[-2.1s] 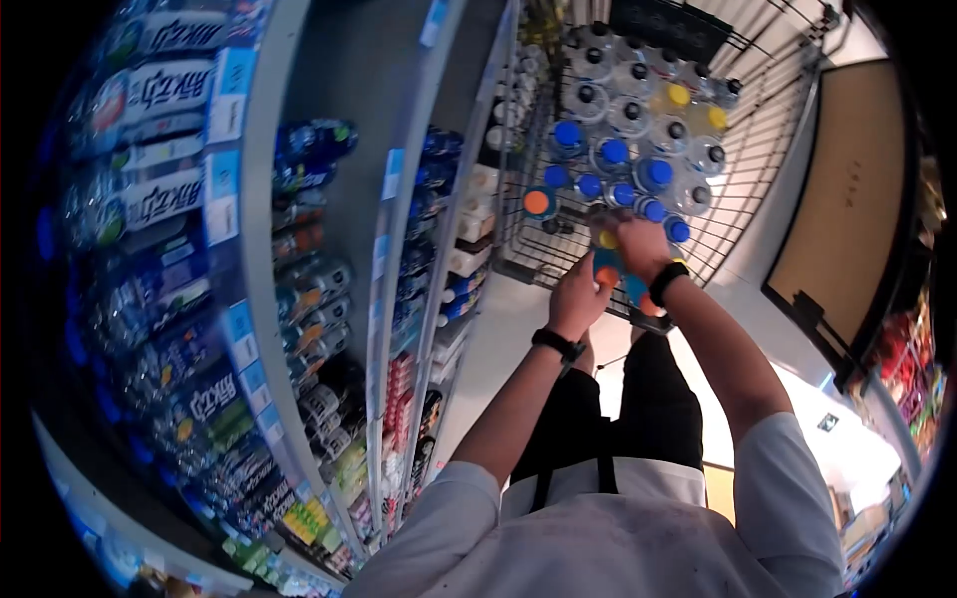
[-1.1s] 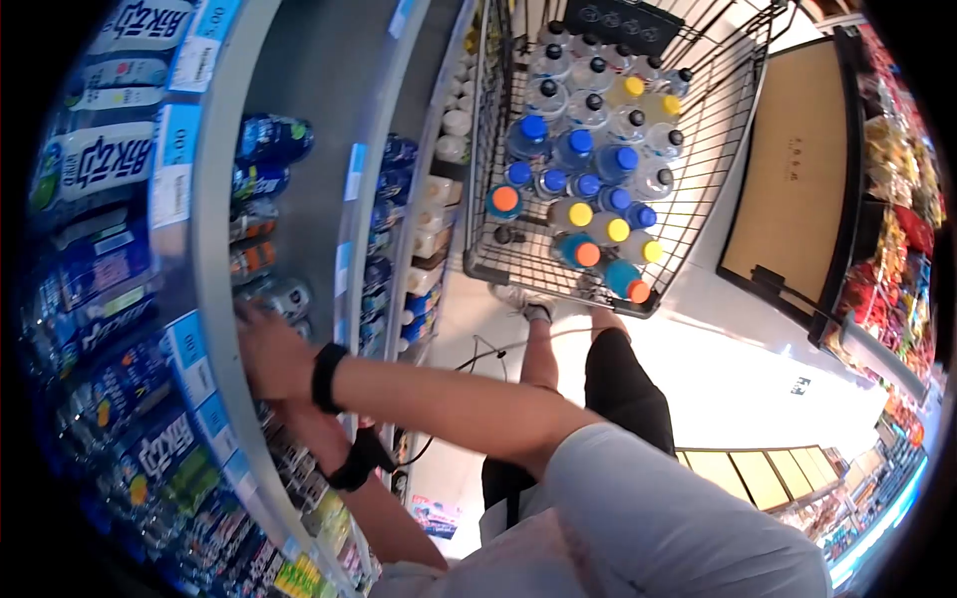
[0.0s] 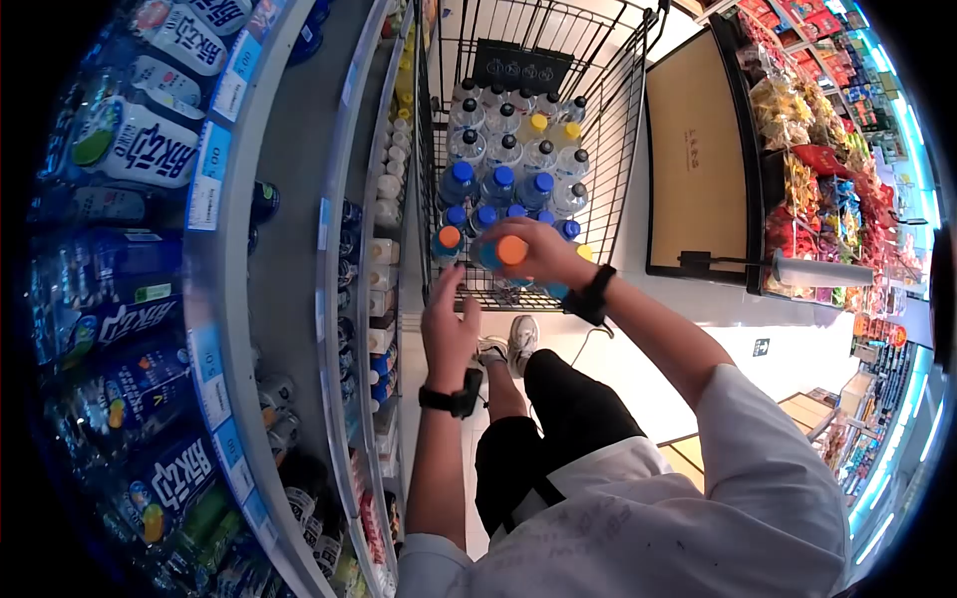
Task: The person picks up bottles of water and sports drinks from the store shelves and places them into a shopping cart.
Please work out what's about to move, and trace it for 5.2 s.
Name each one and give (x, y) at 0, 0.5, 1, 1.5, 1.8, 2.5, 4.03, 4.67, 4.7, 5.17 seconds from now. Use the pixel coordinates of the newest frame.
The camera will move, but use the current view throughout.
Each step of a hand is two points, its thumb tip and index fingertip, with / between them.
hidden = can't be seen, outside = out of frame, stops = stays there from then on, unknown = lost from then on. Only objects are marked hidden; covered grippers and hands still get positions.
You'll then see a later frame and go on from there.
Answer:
teal sports drink bottle with orange cap: (447, 242) (442, 233) (462, 254) (475, 259) (482, 263) (499, 270) stops
teal sports drink bottle with orange cap: (502, 251) (474, 247) (477, 237) (485, 240) stops
left hand: (469, 293)/(461, 266) (461, 251)/(460, 229) (465, 266)/(465, 253) (511, 277)/(506, 268) (511, 273)/(502, 259) (330, 426)/(295, 409) (476, 309)/(452, 275) (451, 343)/(433, 316) (444, 347)/(427, 319) (302, 476)/(276, 468)
right hand: (500, 270)/(486, 234) (486, 254)/(483, 236) (489, 230)/(487, 229) (539, 242)/(538, 222) (535, 279)/(528, 260) (476, 345)/(457, 330) (461, 271)/(454, 228) (454, 265)/(443, 234) (454, 265)/(443, 233) (377, 390)/(355, 370)

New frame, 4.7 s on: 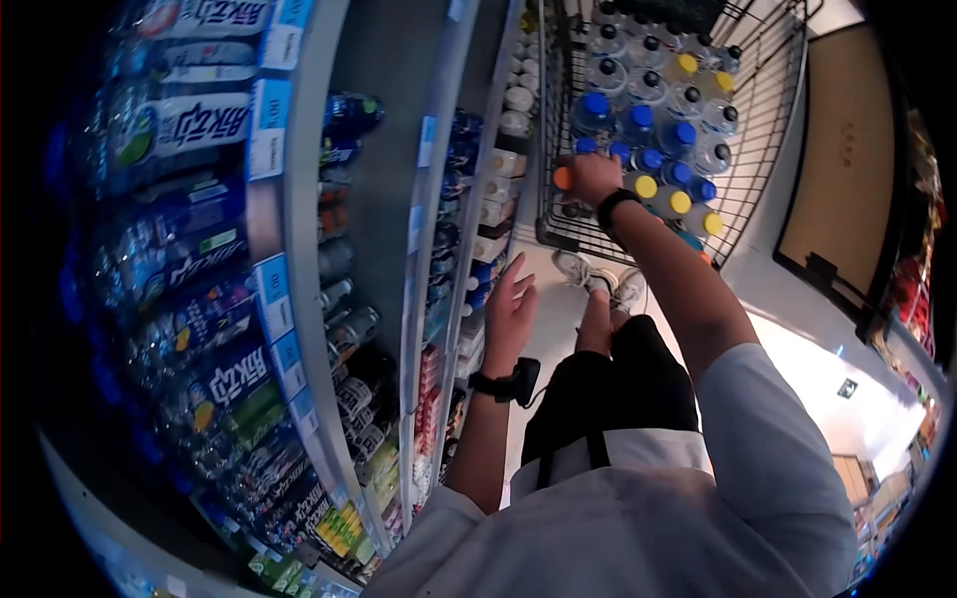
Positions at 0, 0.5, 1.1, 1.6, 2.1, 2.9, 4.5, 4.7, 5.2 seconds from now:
teal sports drink bottle with orange cap: (694, 245) (694, 245) (694, 245) (694, 245) (694, 245) (681, 245) (540, 420) stops
teal sports drink bottle with orange cap: hidden hidden (346, 373) (613, 243) (566, 215) (459, 382) stops
left hand: (531, 285)/(521, 253) (363, 374)/(344, 360) (393, 405)/(379, 383) (579, 322)/(580, 278) (577, 249)/(570, 214) (613, 283)/(612, 257) (596, 379)/(585, 353) (593, 385)/(587, 364) (585, 413)/(584, 398)
right hand: (567, 199)/(561, 162) (446, 318)/(428, 296) (371, 385)/(345, 353) (597, 276)/(608, 217) (571, 221)/(570, 212) (690, 248)/(689, 238) (446, 434)/(421, 424) (352, 434)/(334, 417) (389, 437)/(360, 428)

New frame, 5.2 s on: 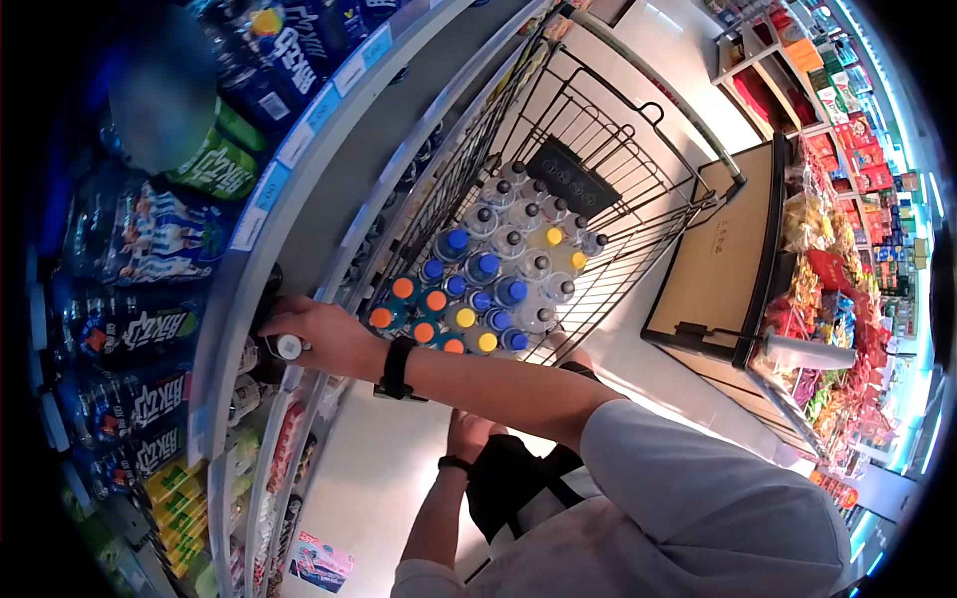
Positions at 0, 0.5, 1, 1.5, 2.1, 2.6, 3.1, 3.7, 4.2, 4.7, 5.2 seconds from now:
amber tea bottle with white cap: (284, 341) (587, 268) (613, 273) (616, 268) stops
reddish-brown tea bottle with white cap: hidden hidden hidden hidden hidden hidden (372, 282) (598, 257) stops
left hand: (495, 412)/(492, 397) (489, 422)/(484, 417) (599, 267)/(594, 261) (611, 283)/(601, 276) (287, 404)/(270, 385) (255, 335)/(256, 309) (392, 313)/(349, 298) (596, 258)/(590, 224) (597, 265)/(577, 225) (447, 357)/(410, 342) (251, 410)/(237, 400)
right hand: (296, 357)/(267, 327) (616, 285)/(602, 253) (639, 267)/(624, 241) (650, 265)/(635, 254) (279, 359)/(261, 336) (223, 292)/(216, 255) (401, 300)/(389, 256) (639, 249)/(634, 238) (644, 254)/(635, 242) (486, 366)/(466, 356) (248, 416)/(230, 379)

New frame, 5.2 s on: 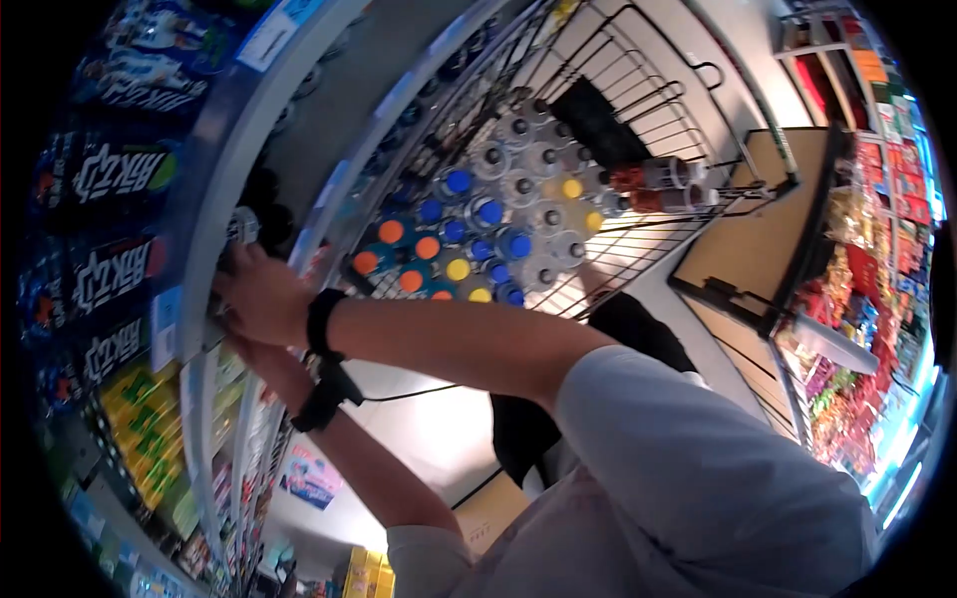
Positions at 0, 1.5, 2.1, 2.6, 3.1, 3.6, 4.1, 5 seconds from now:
dark tea bottle with white cap: (232, 284) (640, 152) stops
dark tea bottle with white cap: hidden hidden (266, 174) (242, 236) (320, 232) (654, 88) (655, 108) (609, 115)
left hand: (239, 310)/(226, 299) (629, 170)/(625, 130) (612, 182)/(574, 146) (256, 282)/(232, 269) (333, 253)/(303, 236) (627, 127)/(600, 92) (613, 141)/(605, 101) (258, 347)/(234, 338)
right hand: (233, 315)/(216, 270) (701, 191)/(691, 165) (646, 178)/(632, 157) (264, 253)/(236, 204) (323, 277)/(290, 221) (664, 186)/(660, 138) (675, 188)/(669, 173) (280, 301)/(264, 288)

